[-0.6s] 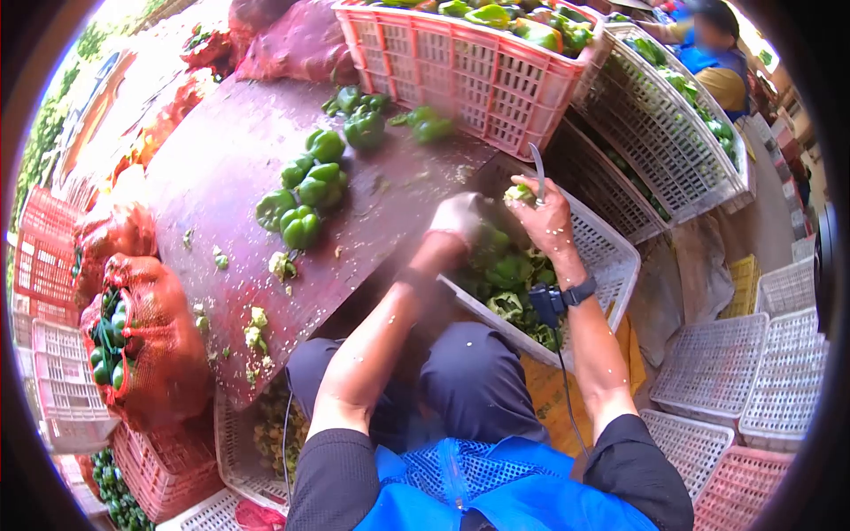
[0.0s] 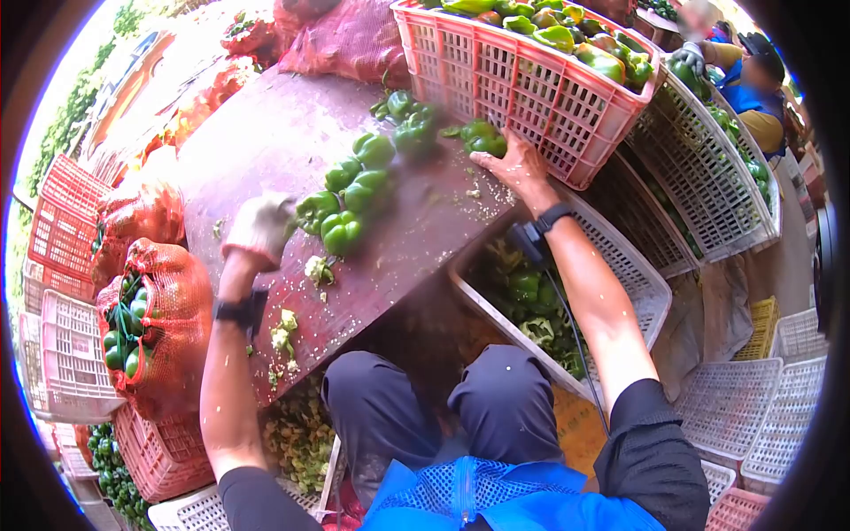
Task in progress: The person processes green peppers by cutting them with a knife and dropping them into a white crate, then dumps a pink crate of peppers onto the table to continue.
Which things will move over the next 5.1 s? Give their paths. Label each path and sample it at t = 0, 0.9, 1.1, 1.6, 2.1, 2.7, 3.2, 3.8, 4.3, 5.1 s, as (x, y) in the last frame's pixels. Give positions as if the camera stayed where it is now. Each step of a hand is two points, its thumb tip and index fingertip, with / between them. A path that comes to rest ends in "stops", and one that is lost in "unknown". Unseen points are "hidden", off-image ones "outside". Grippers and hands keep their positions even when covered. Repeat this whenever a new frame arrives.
curved knife: (568, 198) (514, 185) (549, 186) (518, 265) (557, 197) (570, 204) (633, 229) (554, 207) (620, 209) hidden
green bell pepper: (483, 139) (488, 245) (477, 227) (479, 210) (503, 236) (511, 240) (478, 213) (528, 231) (543, 256) hidden
pale pepper core: (477, 269) (311, 345) stops
left hand: (292, 218)/(292, 204) (484, 241)/(483, 223) (479, 221)/(455, 202) (472, 218)/(451, 201) (458, 198)/(466, 185) (508, 237)/(501, 212) (487, 200)/(489, 202) (537, 214)/(511, 198) (540, 237)/(529, 222) (365, 202)/(353, 180)
right hand: (474, 156)/(499, 132) (501, 214)/(497, 234) (529, 207)/(517, 227) (530, 266)/(527, 301) (520, 236)/(513, 220) (530, 230)/(521, 217) (591, 229)/(585, 219) (540, 236)/(544, 207) (578, 227)/(577, 211) (452, 245)/(454, 228)

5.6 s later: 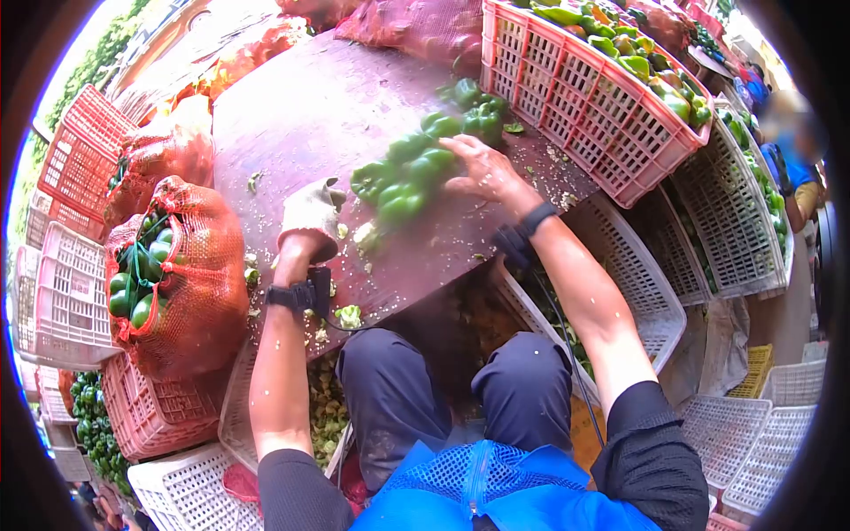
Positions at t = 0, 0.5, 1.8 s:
curved knife: hidden (448, 154) (520, 247)
green bell pepper: (432, 167) (435, 184) (522, 180)
left hand: (328, 200)/(334, 182) (406, 196)/(405, 182) (522, 211)/(515, 180)
right hand: (453, 185)/(446, 142) (450, 191)/(448, 159) (533, 257)/(535, 250)

